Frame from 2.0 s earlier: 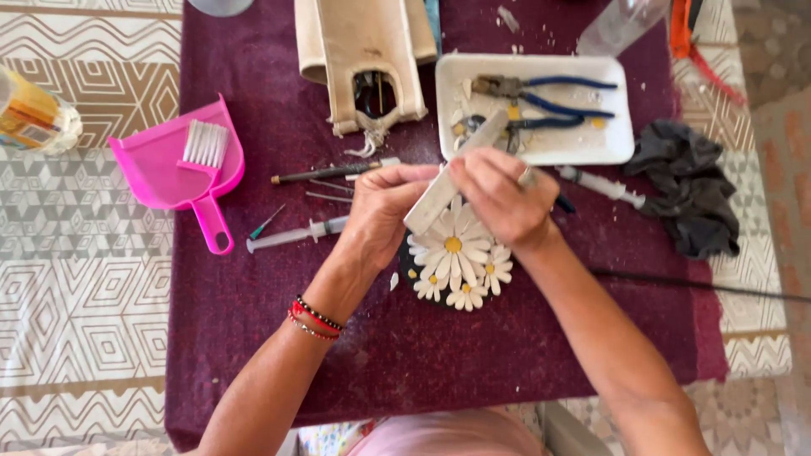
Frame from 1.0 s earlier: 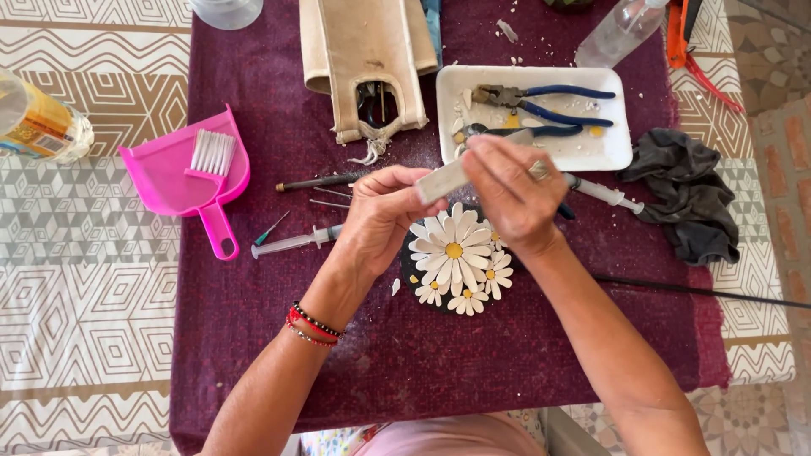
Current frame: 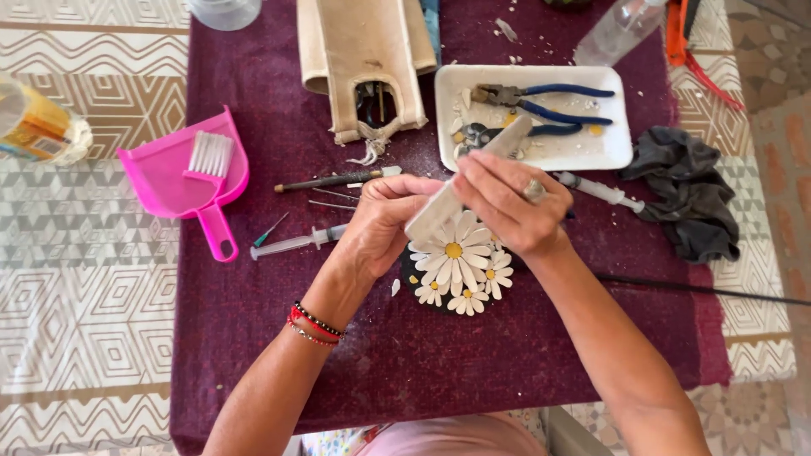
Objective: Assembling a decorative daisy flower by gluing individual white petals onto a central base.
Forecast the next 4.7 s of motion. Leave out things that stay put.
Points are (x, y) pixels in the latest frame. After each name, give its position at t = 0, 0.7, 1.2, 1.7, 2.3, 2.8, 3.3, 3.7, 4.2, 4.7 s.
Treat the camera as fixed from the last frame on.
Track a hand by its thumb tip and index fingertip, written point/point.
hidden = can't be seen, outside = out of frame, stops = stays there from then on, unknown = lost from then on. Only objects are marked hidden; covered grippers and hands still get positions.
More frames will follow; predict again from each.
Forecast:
flat white nail file: (466, 177) (459, 184) (460, 184) (474, 165) (505, 118) (488, 136) (455, 163) (431, 163) (423, 164) (420, 169)
left hand: (436, 202)/(439, 187) (434, 203)/(438, 188) (436, 203)/(439, 188) (436, 195)/(437, 179) (430, 180)/(428, 163) (427, 172)/(433, 157) (417, 181)/(388, 149) (401, 169)/(363, 115) (420, 176)/(370, 116) (420, 179)/(363, 107)
right hand: (459, 171)/(452, 177) (453, 179)/(449, 180) (447, 183)/(448, 184) (473, 163)/(469, 165) (515, 128)/(508, 113) (499, 139)/(490, 128) (477, 155)/(461, 149) (455, 166)/(441, 157) (441, 184)/(431, 166) (440, 186)/(424, 170)

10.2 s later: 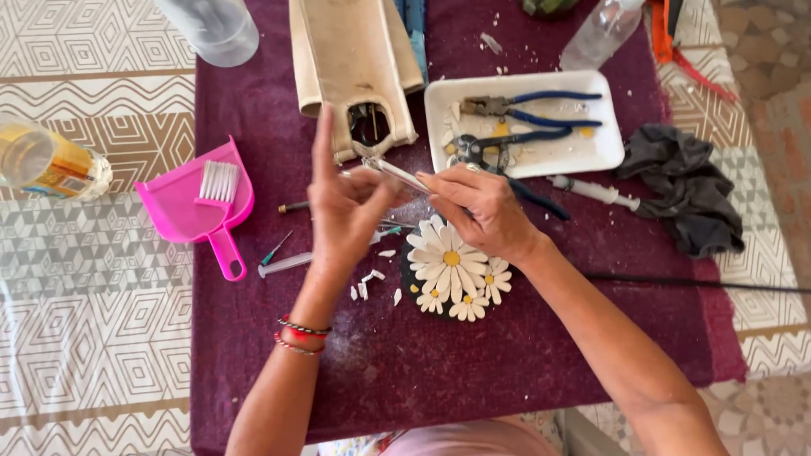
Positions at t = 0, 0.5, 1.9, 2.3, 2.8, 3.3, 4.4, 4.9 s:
flat white nail file: (408, 177) (409, 179) (412, 180) (402, 184) (405, 182) (448, 151) (460, 144) (485, 147)
small white petal: hidden hidden hidden hidden hidden (380, 166) (403, 168) (430, 183)
left hand: (399, 181)/(324, 109) (408, 188)/(339, 116) (411, 190)/(340, 118) (421, 203)/(359, 127) (422, 198)/(358, 122) (383, 174)/(321, 114) (400, 176)/(397, 161) (434, 199)/(412, 143)
right hand: (430, 195)/(417, 183) (433, 194)/(420, 184) (435, 199)/(423, 192) (427, 196)/(410, 188) (428, 199)/(416, 189) (459, 171)/(446, 158) (456, 179)/(450, 153) (447, 189)/(454, 160)

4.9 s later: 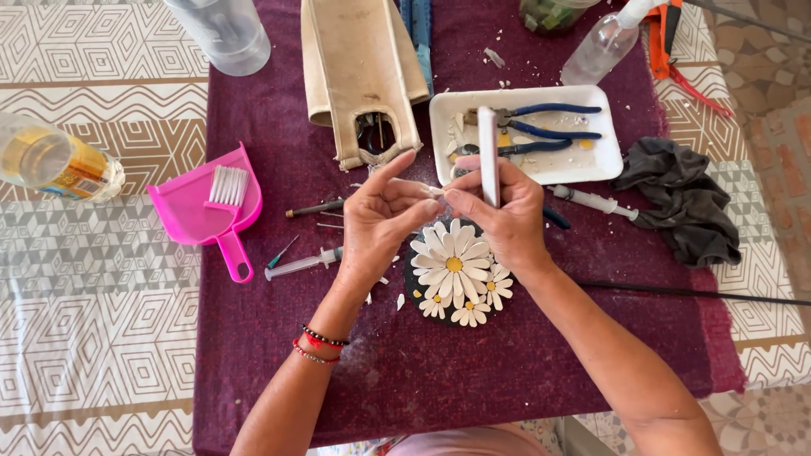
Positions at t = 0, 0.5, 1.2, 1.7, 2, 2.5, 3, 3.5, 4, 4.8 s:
flat white nail file: (488, 157) (475, 171) (444, 172) (432, 186) (437, 181) (435, 181) (476, 143) (510, 154) stops
small white petal: (435, 191) (426, 186) (418, 186) hidden hidden hidden (440, 192) (450, 196) (469, 227) (483, 254)
left hand: (439, 207)/(417, 153) (429, 195)/(430, 182) (424, 192)/(423, 180) (421, 197)/(426, 196) (425, 198)/(431, 201) (428, 198)/(433, 191) (434, 204)/(440, 187) (443, 213)/(447, 184) (463, 228)/(468, 226) (457, 271)/(471, 251)
right hand: (451, 197)/(458, 170) (438, 203)/(447, 178) (459, 183)/(440, 161) (443, 195)/(429, 180) (449, 190)/(435, 177) (449, 190)/(434, 179) (485, 160)/(475, 149) (454, 201)/(445, 200) (478, 221)/(470, 223) (500, 251)/(496, 249)

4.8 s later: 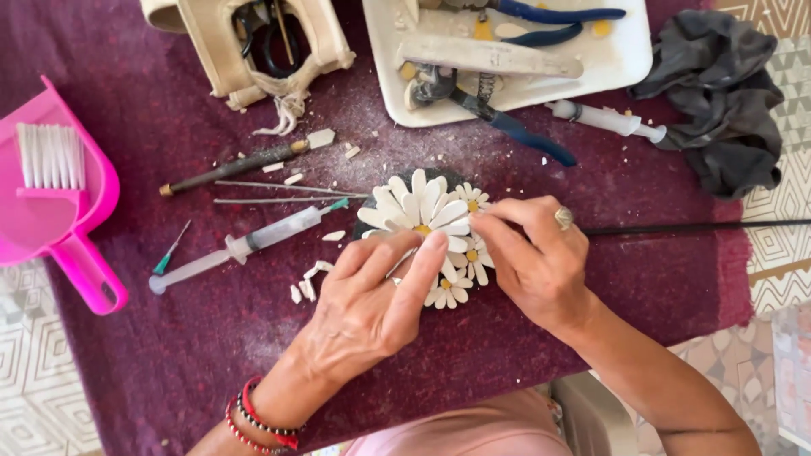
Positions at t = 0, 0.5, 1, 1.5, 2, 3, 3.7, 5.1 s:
small white petal: (456, 224) (452, 213) stops
left hand: (421, 262)/(438, 239) (402, 257)/(424, 219) (418, 257)/(439, 222) (420, 255)/(446, 219) (399, 251)/(428, 214) (436, 256)/(457, 221) (415, 258)/(454, 221) (420, 259)/(461, 220)

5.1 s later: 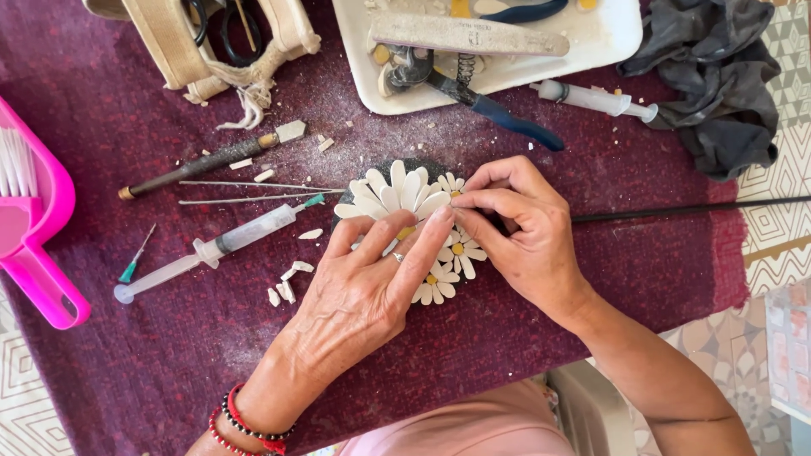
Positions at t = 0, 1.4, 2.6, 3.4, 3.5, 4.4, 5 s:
small white petal: (435, 203) (352, 194) (331, 233) (347, 237) (348, 236) (352, 238) (357, 240)
clear syringe without a needle: (596, 100) (641, 135) (482, 205) (472, 205) stops
left hand: (404, 254)/(444, 213) (330, 224)/(352, 201) (314, 237)/(313, 229) (327, 242)/(333, 235) (326, 243)/(334, 234) (329, 244)/(337, 235) (334, 242)/(346, 240)
right hand: (452, 206)/(450, 198) (652, 152)/(679, 122) (583, 157)/(539, 175) (563, 172)/(529, 187) stops

